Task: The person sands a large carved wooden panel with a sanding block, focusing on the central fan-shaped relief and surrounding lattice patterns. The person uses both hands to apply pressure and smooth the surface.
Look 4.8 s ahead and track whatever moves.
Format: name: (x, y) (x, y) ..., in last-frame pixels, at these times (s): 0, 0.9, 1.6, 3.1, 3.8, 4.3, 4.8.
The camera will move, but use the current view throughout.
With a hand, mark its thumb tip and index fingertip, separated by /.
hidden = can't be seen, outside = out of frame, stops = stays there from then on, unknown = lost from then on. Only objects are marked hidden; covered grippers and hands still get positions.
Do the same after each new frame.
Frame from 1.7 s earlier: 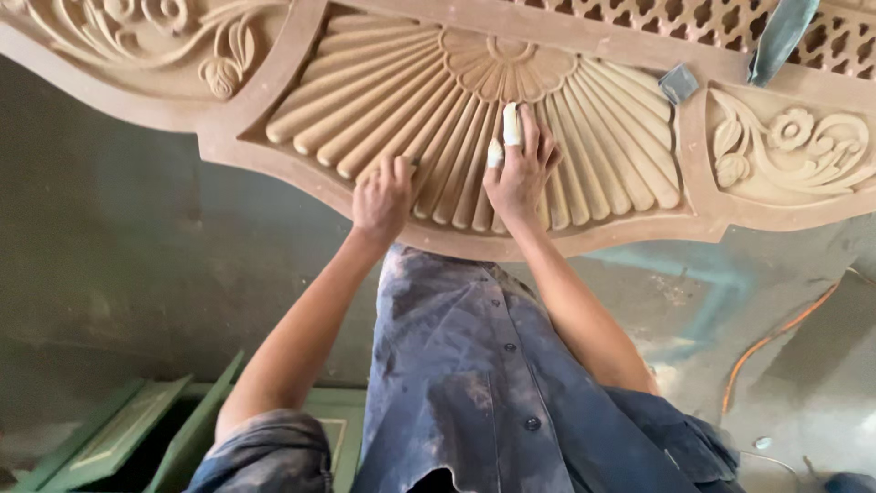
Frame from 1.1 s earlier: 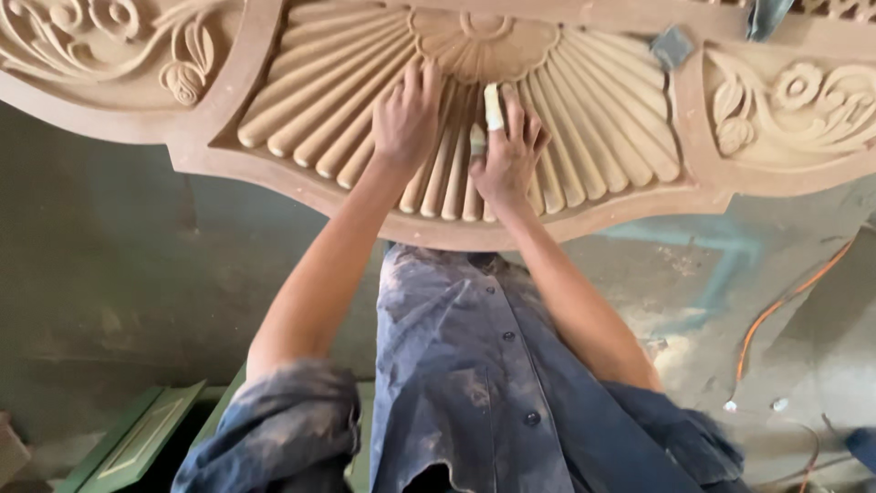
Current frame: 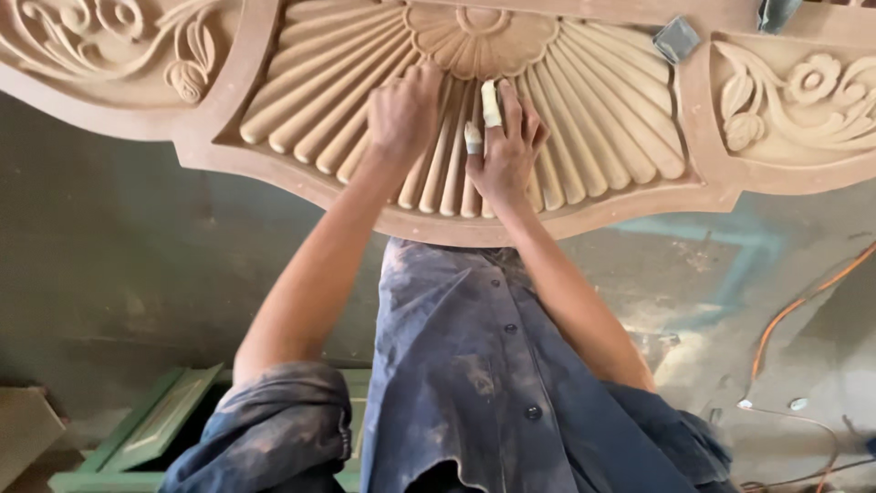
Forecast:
dark grey sanding pad: hidden hidden hidden (328, 131) (389, 160) (395, 139) (371, 173)
left hand: (425, 98)/(425, 78) (423, 90)/(425, 90) (425, 117)/(424, 89) (335, 137)/(326, 133) (392, 163)/(379, 156) (389, 162)/(385, 147) (370, 184)/(368, 155)
right hand: (476, 129)/(488, 101) (476, 135)/(492, 96) (477, 146)/(488, 97) (472, 134)/(485, 96) (482, 169)/(496, 136) (445, 180)/(484, 166) (436, 188)/(473, 180)

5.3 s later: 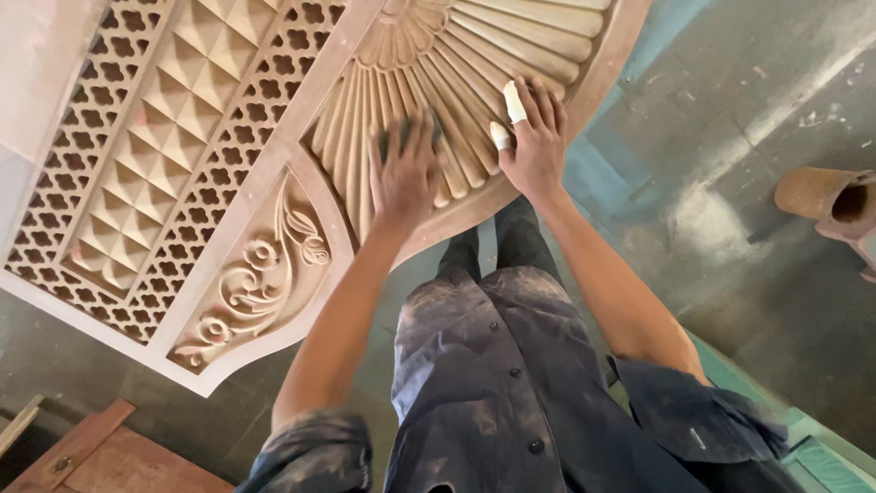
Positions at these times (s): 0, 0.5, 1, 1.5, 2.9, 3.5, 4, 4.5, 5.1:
dark grey sanding pad: (408, 137) (409, 114) (406, 147) (423, 174) (403, 126) (436, 180) (423, 187) (423, 196) (452, 175)
left hand: (447, 164)/(434, 120) (464, 157)/(440, 117) (466, 168)/(439, 129) (472, 177)/(456, 131) (460, 151)/(454, 110) (477, 193)/(471, 151) (459, 225)/(454, 182) (467, 230)/(472, 190) (482, 214)/(486, 178)
right hand: (500, 123)/(512, 85) (501, 121)/(515, 82) (500, 119)/(514, 82) (501, 120)/(512, 80) (516, 112)/(521, 83) stops

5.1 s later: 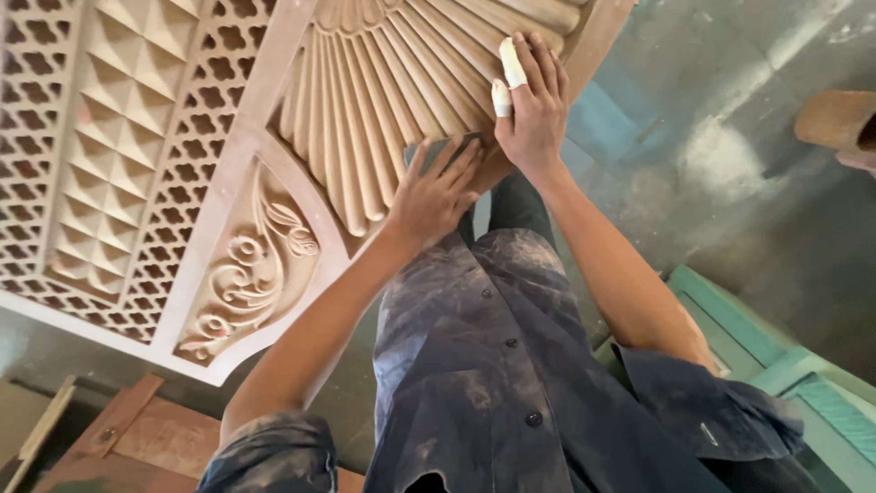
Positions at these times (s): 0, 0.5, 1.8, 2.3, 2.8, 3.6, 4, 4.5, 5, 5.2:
dark grey sanding pad: (441, 152) (417, 130) (405, 76) (398, 56) (463, 125) (449, 100) (473, 129) (474, 134) (474, 138) (429, 97)
left hand: (477, 192)/(478, 151) (472, 164)/(459, 125) (444, 125)/(446, 72) (445, 110)/(424, 58) (472, 134)/(474, 88) (453, 139)/(456, 87) (489, 154)/(486, 114) (481, 146)/(484, 99) (489, 169)/(487, 128) (472, 152)/(470, 115)

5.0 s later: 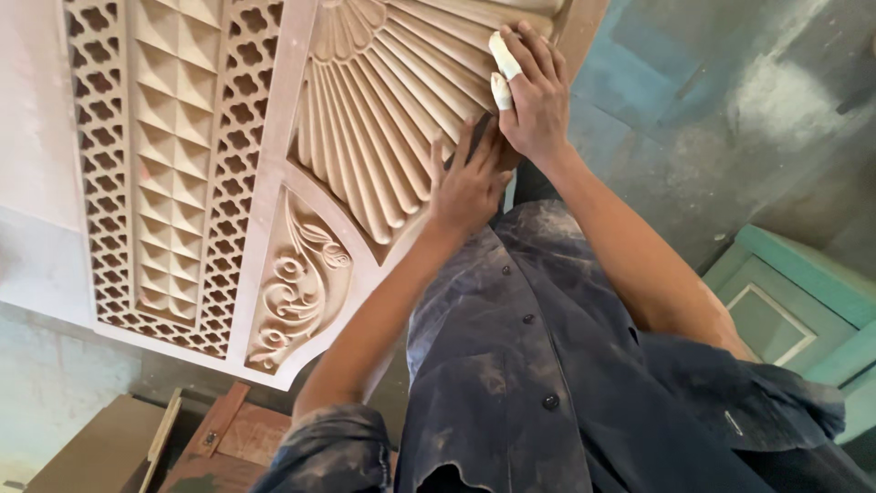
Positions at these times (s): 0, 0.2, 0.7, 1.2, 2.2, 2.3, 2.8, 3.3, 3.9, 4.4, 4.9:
dark grey sanding pad: (476, 137) (426, 105) (468, 147) (444, 92) (430, 85) (457, 111) (392, 50) (433, 72) (382, 55) (402, 63) (394, 43)
left hand: (495, 165)/(488, 125) (476, 151)/(469, 116) (481, 176)/(472, 132) (464, 126)/(474, 87) (430, 101)/(429, 52) (456, 150)/(469, 102) (427, 80)/(426, 35) (451, 100)/(440, 47) (412, 83)/(406, 36) (417, 76)/(418, 34) (414, 62)/(416, 23)
right hand: (497, 75)/(499, 43) (500, 74)/(500, 41) (497, 77)/(501, 43) (517, 62)/(545, 12) (515, 66)/(540, 18) stops

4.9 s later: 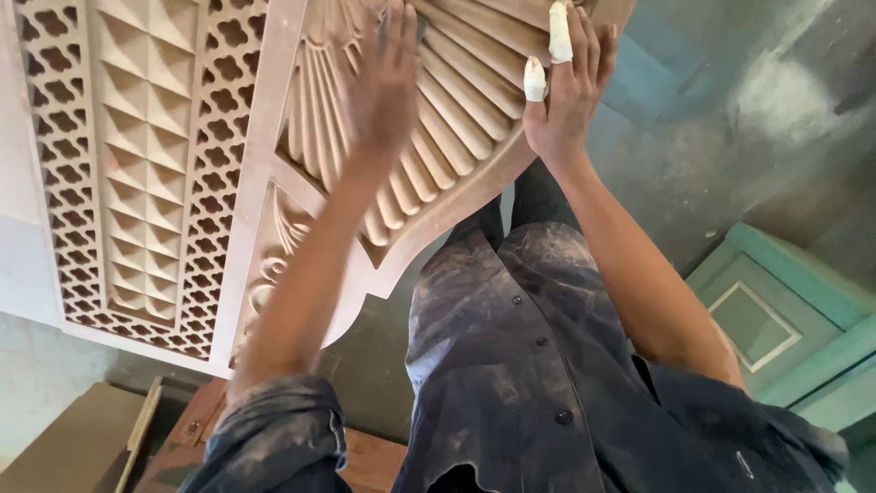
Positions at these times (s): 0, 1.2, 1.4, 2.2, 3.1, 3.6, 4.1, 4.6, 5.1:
dark grey sanding pad: (397, 29) (490, 102) (485, 98) (501, 99) (498, 101) (463, 80) (384, 18) (400, 39) (427, 68)
left hand: (419, 51)/(422, 6) (508, 138)/(516, 87) (519, 141)/(516, 94) (511, 135)/(517, 93) (501, 126)/(502, 85) (486, 109)/(490, 82) (439, 77)/(422, 24) (449, 79)/(416, 18) (463, 82)/(445, 24)
right hand: (536, 60)/(562, 12) (568, 50)/(595, 6) (568, 47)/outside (561, 49)/(583, 1) (561, 52)/(582, 4) (560, 52)/(583, 6) (552, 49)/(581, 0) stops

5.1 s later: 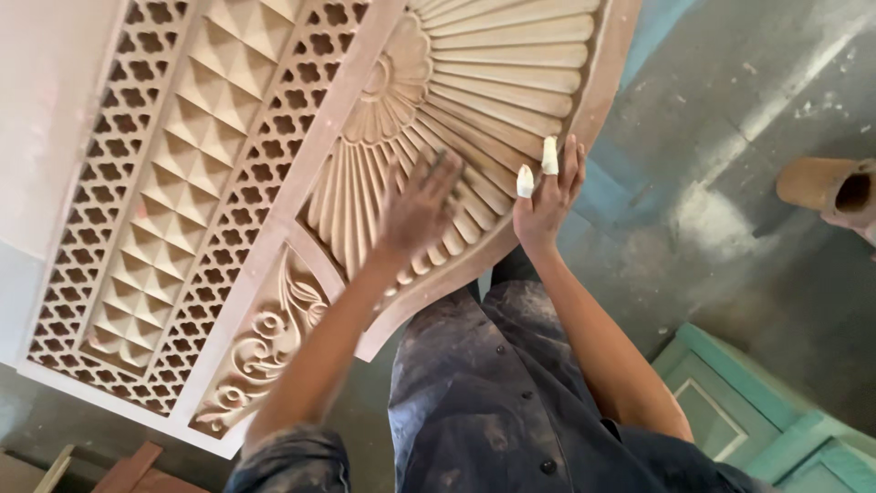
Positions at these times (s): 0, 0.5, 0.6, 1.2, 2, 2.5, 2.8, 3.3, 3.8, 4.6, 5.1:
dark grey sanding pad: (435, 168) (413, 129) (459, 161) (415, 127) (481, 165) (485, 182) (490, 172) hidden hidden hidden hidden
left hand: (462, 182)/(453, 140) (453, 163)/(449, 119) (462, 177)/(462, 132) (465, 160)/(464, 119) (502, 200)/(495, 155) (502, 208)/(508, 171) (488, 203)/(495, 165) (470, 160)/(478, 153) (477, 162)/(486, 153) (503, 182)/(511, 172) (513, 199)/(513, 190)
right hand: (528, 166)/(551, 138) (525, 167)/(552, 137) (526, 168)/(553, 140) (529, 165)/(554, 137) (546, 164)/(578, 139) (552, 165)/(581, 139) (549, 163)/(582, 140) (553, 168)/(580, 142) (555, 168)/(585, 145) (563, 169)/(594, 148) (573, 169)/(597, 146)

